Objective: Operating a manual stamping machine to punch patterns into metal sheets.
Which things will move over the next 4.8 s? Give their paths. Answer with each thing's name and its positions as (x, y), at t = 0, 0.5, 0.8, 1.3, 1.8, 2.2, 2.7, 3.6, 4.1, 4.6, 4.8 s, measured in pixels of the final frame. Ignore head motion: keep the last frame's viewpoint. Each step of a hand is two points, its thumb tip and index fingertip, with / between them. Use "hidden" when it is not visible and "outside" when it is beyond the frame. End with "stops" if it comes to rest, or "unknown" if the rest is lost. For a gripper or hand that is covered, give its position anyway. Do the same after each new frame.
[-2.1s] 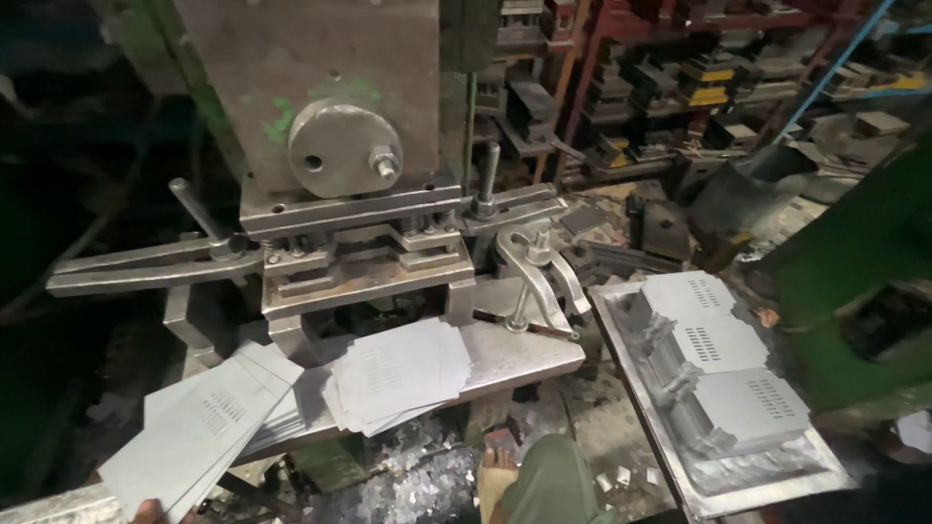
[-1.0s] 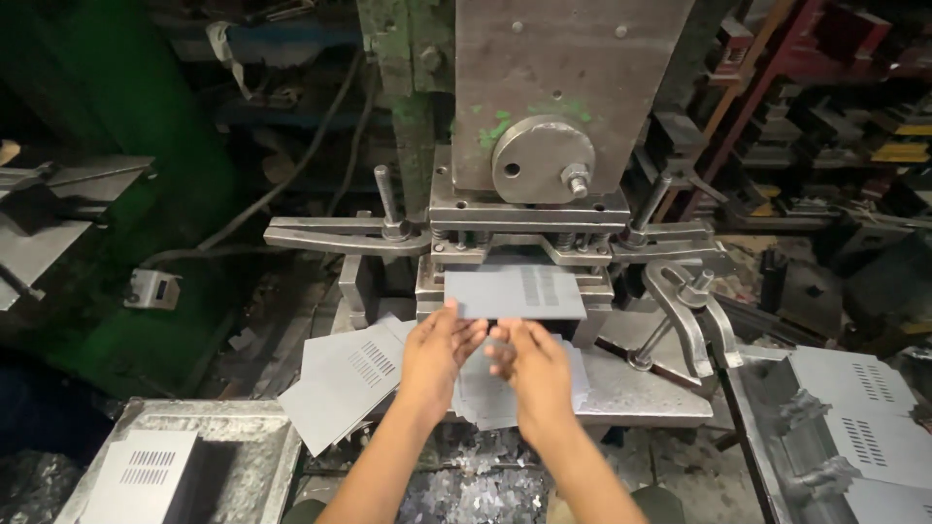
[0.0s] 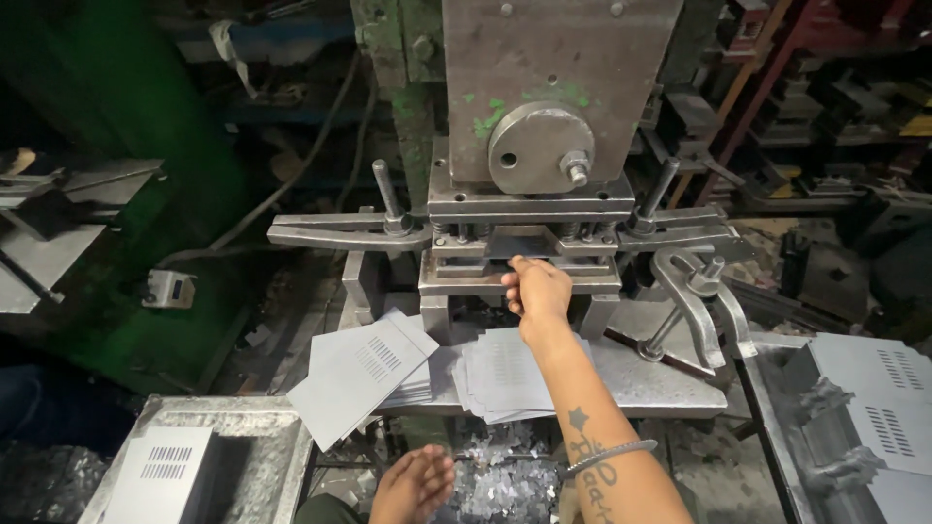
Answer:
slotted grey metal sheet: (521, 250) (523, 252) (526, 252) (517, 462) (519, 298) (518, 257) (522, 253) (531, 244) (524, 373) stops
slotted grey metal sheet: (363, 378) (363, 378) (363, 378) (363, 378) (363, 378) (363, 378) (363, 378) (366, 373) (329, 391) (521, 289) (522, 255)
left hand: (424, 449)/(440, 451) (403, 468)/(417, 470) (403, 440)/(421, 439) (439, 385)/(457, 388) (451, 304)/(456, 305) (418, 436)/(433, 433) (332, 474)/(347, 468) (314, 431)/(325, 427) (254, 445)/(272, 445) (441, 298)/(461, 308) (434, 346)/(453, 345)
right hand: (520, 260)/(513, 262) (521, 263)/(514, 261) (530, 259)/(525, 257) (561, 403)/(545, 398) (526, 324)/(518, 328) (510, 261)/(499, 267) (527, 259)/(520, 261) (525, 254)/(518, 254) (530, 415)/(512, 437) (519, 312)/(507, 314) (510, 269)/(502, 268)

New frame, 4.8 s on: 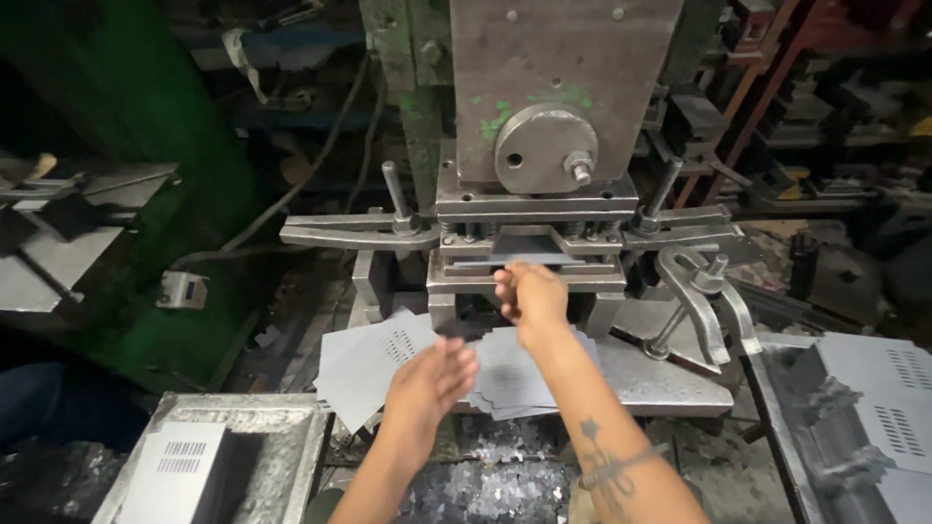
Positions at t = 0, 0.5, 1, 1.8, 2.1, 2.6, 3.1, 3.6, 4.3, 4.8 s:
slotted grey metal sheet: (527, 253) (527, 247) (528, 249) (517, 450) (526, 313) (527, 255) (526, 247) (526, 246) (538, 310) (527, 369)
slotted grey metal sheet: (374, 367) (374, 367) (374, 367) (374, 367) (374, 367) (374, 367) (374, 367) (374, 367) (367, 383) (515, 331)
left hand: (441, 344)/(460, 343) (417, 409)/(438, 410) (409, 421)/(428, 423) (444, 379)/(461, 390) (437, 316)/(453, 330) (450, 352)/(467, 362) (383, 450)/(397, 449) (341, 464)/(356, 462) (321, 443)/(328, 438) (434, 357)/(447, 358)
right hand: (517, 268)/(509, 267) (528, 257)/(522, 258) (531, 258)/(522, 261) (558, 425)/(563, 445) (546, 372)/(531, 357) (512, 267)/(504, 267) (526, 258)/(518, 261) (528, 258)/(519, 259) (541, 351)/(535, 355) (525, 390)/(513, 377)

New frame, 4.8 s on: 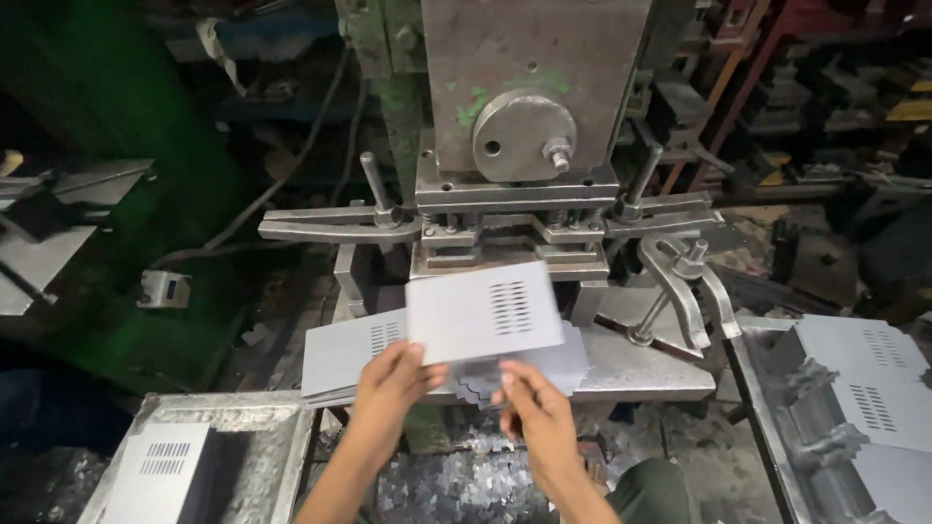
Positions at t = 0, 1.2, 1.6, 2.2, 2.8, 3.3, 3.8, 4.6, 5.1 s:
slotted grey metal sheet: (484, 311) (510, 235) (508, 235) (515, 267) (504, 287) (509, 254) (509, 242) (503, 241) (492, 248)
left hand: (417, 348)/(430, 349) (412, 379)/(430, 376) (407, 377)/(425, 373) (394, 307)/(410, 309) (425, 296)/(437, 298) (428, 296)/(444, 301) (386, 391)/(405, 390) (287, 359)/(276, 356) (295, 405)/(304, 408)
right hand: (509, 379)/(497, 366) (509, 246)/(503, 248) (507, 247)/(501, 248) (539, 282)/(535, 293) (549, 331)/(534, 328) (510, 255)/(495, 263) (501, 249)/(491, 253) (507, 250)/(498, 252) (504, 262)/(501, 267)

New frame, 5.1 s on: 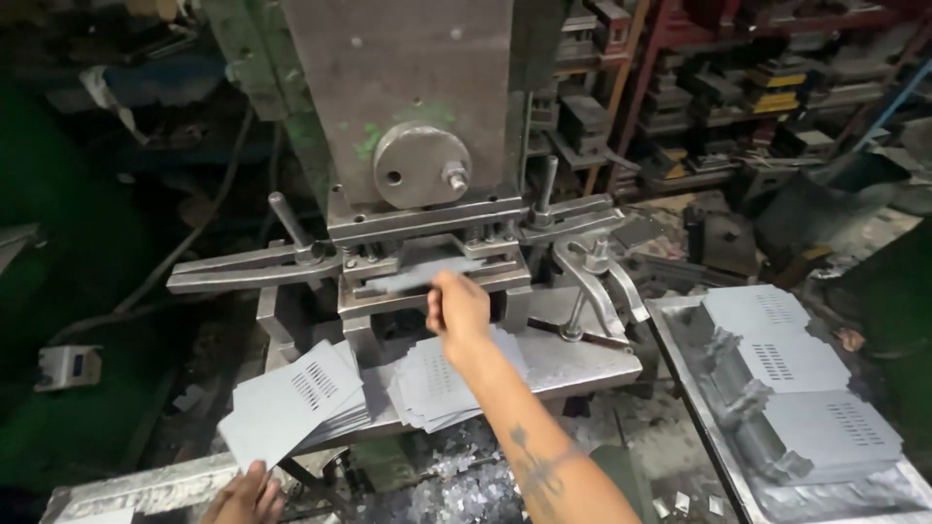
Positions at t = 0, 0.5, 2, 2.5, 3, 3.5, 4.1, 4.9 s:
slotted grey metal sheet: (425, 272) (465, 371) (452, 378) stops
slotted grey metal sheet: (291, 405) (292, 392) (434, 260) (440, 262) (449, 399) (438, 302) (438, 257) (439, 257)
left hand: (244, 464)/(256, 466) (233, 465)/(245, 456) (271, 406)/(284, 397) (229, 432)/(224, 423) (351, 359)/(371, 353) (369, 325)/(379, 321) (355, 378)/(376, 375) (282, 403)/(289, 393)
right hand: (439, 283)/(437, 289) (475, 408)/(464, 420) (442, 266)/(436, 270) (443, 269)/(436, 273) (493, 369)/(496, 380) (475, 351)/(463, 341) (437, 264)/(427, 270) (446, 265)/(441, 269)

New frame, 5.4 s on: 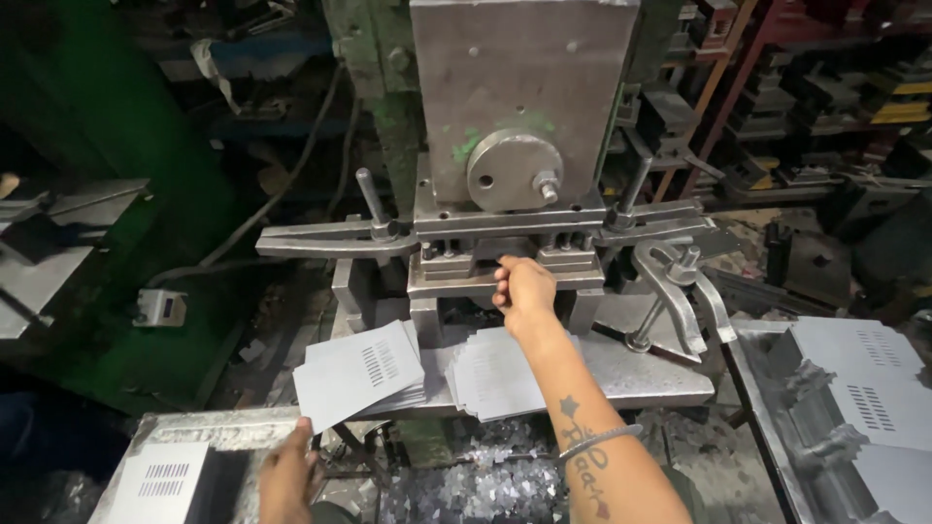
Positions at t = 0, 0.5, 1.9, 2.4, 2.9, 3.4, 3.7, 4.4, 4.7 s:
slotted grey metal sheet: (505, 252) (513, 351) (508, 372) stops
slotted grey metal sheet: (357, 376) (332, 387) (513, 254) (505, 250) (501, 250) (503, 261) (512, 401) (503, 285) (502, 254)
left hand: (303, 421)/(298, 444) (273, 436)/(291, 441) (397, 388)/(416, 386) (412, 403)/(426, 396) (392, 417)/(410, 410) (408, 403)/(423, 396) (403, 368)/(428, 366) (425, 289)/(437, 296) (407, 370)/(429, 374)
right hand: (509, 258)/(506, 261) (520, 392)/(514, 404) (502, 261)/(496, 264) (507, 258)/(501, 261) (504, 260)/(497, 263) (512, 265)/(508, 267) (554, 374)/(545, 380) (508, 311)/(496, 319) (491, 263)/(484, 266)

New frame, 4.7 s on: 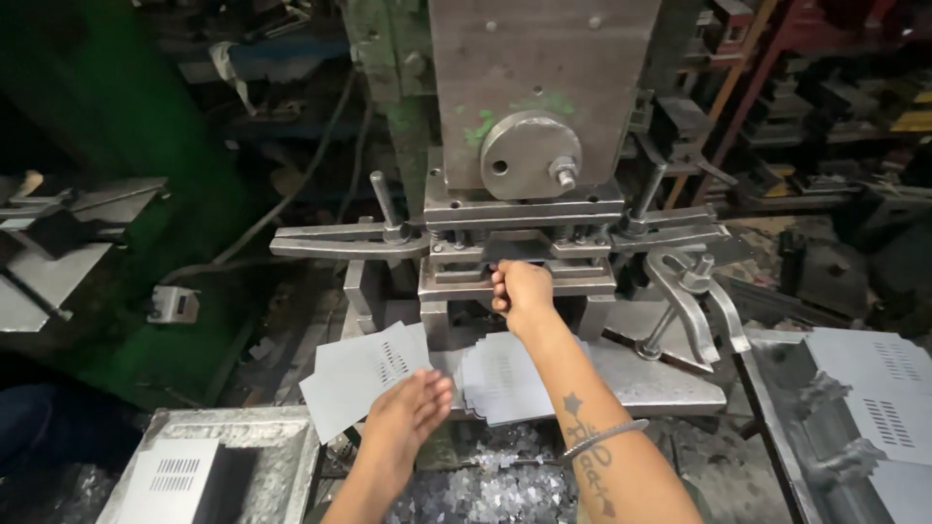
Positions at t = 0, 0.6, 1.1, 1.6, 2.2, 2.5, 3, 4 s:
slotted grey metal sheet: (517, 255) (514, 252) (512, 263) (515, 373) stops
slotted grey metal sheet: (361, 378) (361, 378) (362, 371) (423, 343) (519, 291) (511, 267) (521, 254) (525, 275)
left hand: (418, 368)/(439, 373) (371, 400)/(386, 390) (315, 420)/(323, 418) (356, 388)/(367, 377) (465, 309)/(470, 309) (436, 335)/(452, 333) (406, 391)/(424, 388) (405, 390)/(423, 387)
right hand: (504, 263)/(497, 265) (519, 260)/(513, 260) (519, 273)/(514, 273) (525, 410)/(512, 415) (531, 316)/(522, 318) (516, 278)/(509, 278) (506, 263)/(499, 262) (543, 285)/(543, 295)

